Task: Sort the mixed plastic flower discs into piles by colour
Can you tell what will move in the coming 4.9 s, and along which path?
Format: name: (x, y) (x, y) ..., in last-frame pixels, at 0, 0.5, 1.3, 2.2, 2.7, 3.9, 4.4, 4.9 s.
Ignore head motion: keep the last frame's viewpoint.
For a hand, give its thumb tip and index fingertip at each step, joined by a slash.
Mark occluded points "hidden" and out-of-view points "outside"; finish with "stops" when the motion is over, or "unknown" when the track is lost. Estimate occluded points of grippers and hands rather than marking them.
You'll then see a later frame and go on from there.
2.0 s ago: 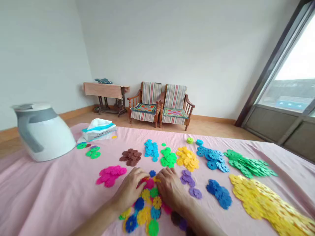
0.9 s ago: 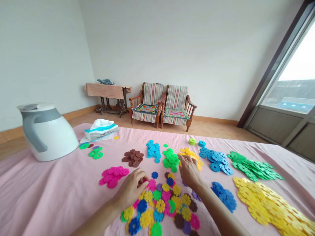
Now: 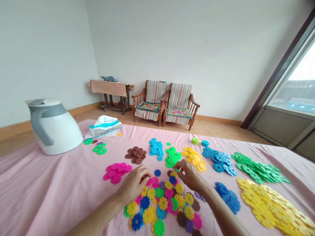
yellow flower disc: (174, 174) (180, 169) hidden hidden hidden hidden hidden hidden
yellow flower disc: hidden hidden hidden (179, 186) hidden (180, 186) (186, 174) hidden
right hand: (180, 170)/(175, 169) (187, 169)/(184, 169) (183, 194)/(180, 186) (186, 167)/(183, 168) (171, 188)/(168, 183) (184, 186)/(182, 180) (190, 173)/(190, 174) (178, 181)/(175, 179)

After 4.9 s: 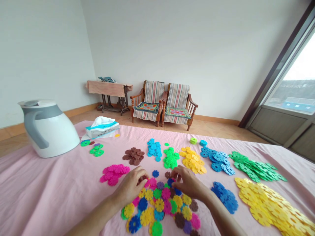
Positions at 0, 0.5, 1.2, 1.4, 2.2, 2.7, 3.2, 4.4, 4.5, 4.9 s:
dark blue flower disc: (178, 191) (178, 191) (178, 191) (178, 191) (212, 187) hidden hidden hidden hidden hidden
right hand: (176, 182)/(172, 179) (175, 183)/(170, 179) (210, 183)/(210, 187) (191, 188)/(188, 186) (213, 182)/(215, 186) (192, 178)/(192, 182) (158, 176)/(155, 171) (198, 209)/(193, 201) (197, 207)/(191, 201) (183, 203)/(179, 197)

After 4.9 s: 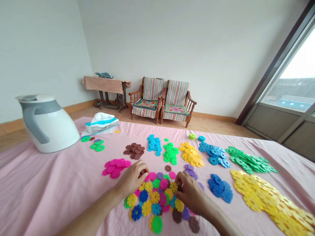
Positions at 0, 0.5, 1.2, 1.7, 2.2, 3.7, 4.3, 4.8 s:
brown flower disc: (168, 168) (162, 169) (165, 153) (165, 153) (165, 153) hidden hidden hidden
brown flower disc: hidden hidden (158, 176) (134, 147) hidden hidden hidden hidden
brown flower disc: hidden hidden hidden (169, 168) (169, 168) (168, 168) (169, 168) (139, 146)
left hand: (147, 173)/(149, 177) (149, 171)/(152, 173) (155, 175)/(156, 179) (135, 148)/(135, 150) (161, 154)/(165, 153) (169, 170)/(171, 169) (168, 170)/(168, 166) (139, 147)/(141, 147)
right hand: (182, 193)/(179, 187) (168, 176)/(167, 173) (165, 179)/(163, 172) (173, 169)/(171, 173) (174, 169)/(171, 173) (177, 165)/(176, 170) stops

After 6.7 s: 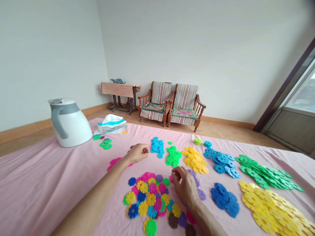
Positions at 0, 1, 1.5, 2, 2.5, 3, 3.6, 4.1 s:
pink flower disc: (171, 178) (170, 178) (169, 175) (125, 158) hidden hidden hidden hidden
pink flower disc: hidden hidden hidden (144, 177) (144, 177) (146, 177) (145, 171) (115, 163)
left hand: (148, 155)/(149, 154) (161, 170)/(162, 168) (170, 175)/(169, 175) (123, 160)/(126, 159) (127, 161)/(130, 160) (143, 181)/(144, 176) (141, 174)/(140, 170) (114, 163)/(115, 162)

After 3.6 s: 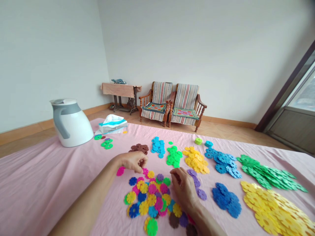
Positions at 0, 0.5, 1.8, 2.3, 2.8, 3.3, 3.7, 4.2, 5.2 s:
pink flower disc: (145, 171) (116, 163) hidden hidden hidden hidden hidden hidden hidden
purple flower disc: (160, 178) (160, 178) (160, 178) (161, 176) (167, 171) (181, 171) hidden hidden hidden
left hand: (141, 174)/(141, 169) (115, 163)/(116, 162) (148, 182)/(151, 175) (158, 180)/(165, 179) (166, 167)/(167, 171) (171, 172)/(173, 174) (171, 181)/(174, 186) (170, 175)/(174, 179) (150, 169)/(153, 171)
right hand: (174, 175)/(170, 177) (173, 175)/(169, 177) (171, 180)/(168, 179) (170, 185)/(165, 181) (172, 178)/(170, 171) (184, 168)/(181, 169) (197, 169)/(193, 170) (192, 173)/(186, 171) (166, 190)/(161, 189)

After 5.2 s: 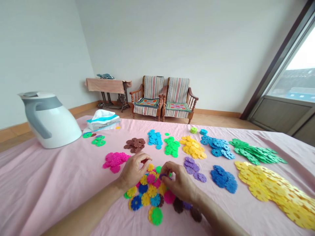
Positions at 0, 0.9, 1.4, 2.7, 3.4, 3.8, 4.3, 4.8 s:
dark blue flower disc: (143, 188) (143, 188) (143, 188) (145, 184) (151, 178) (163, 171) hidden hidden
left hand: (148, 161)/(152, 162) (148, 160)/(152, 160) (149, 160)/(151, 161) (144, 153)/(146, 154) (142, 153)/(145, 152) (143, 153)/(145, 153) (143, 153)/(145, 154) (139, 150)/(142, 149)
right hand: (167, 178)/(162, 178) (172, 184)/(173, 181) (175, 170)/(172, 170) (150, 199)/(144, 189) (156, 180)/(152, 176) (167, 169)/(165, 171) (221, 165)/(220, 167) (156, 193)/(150, 193)

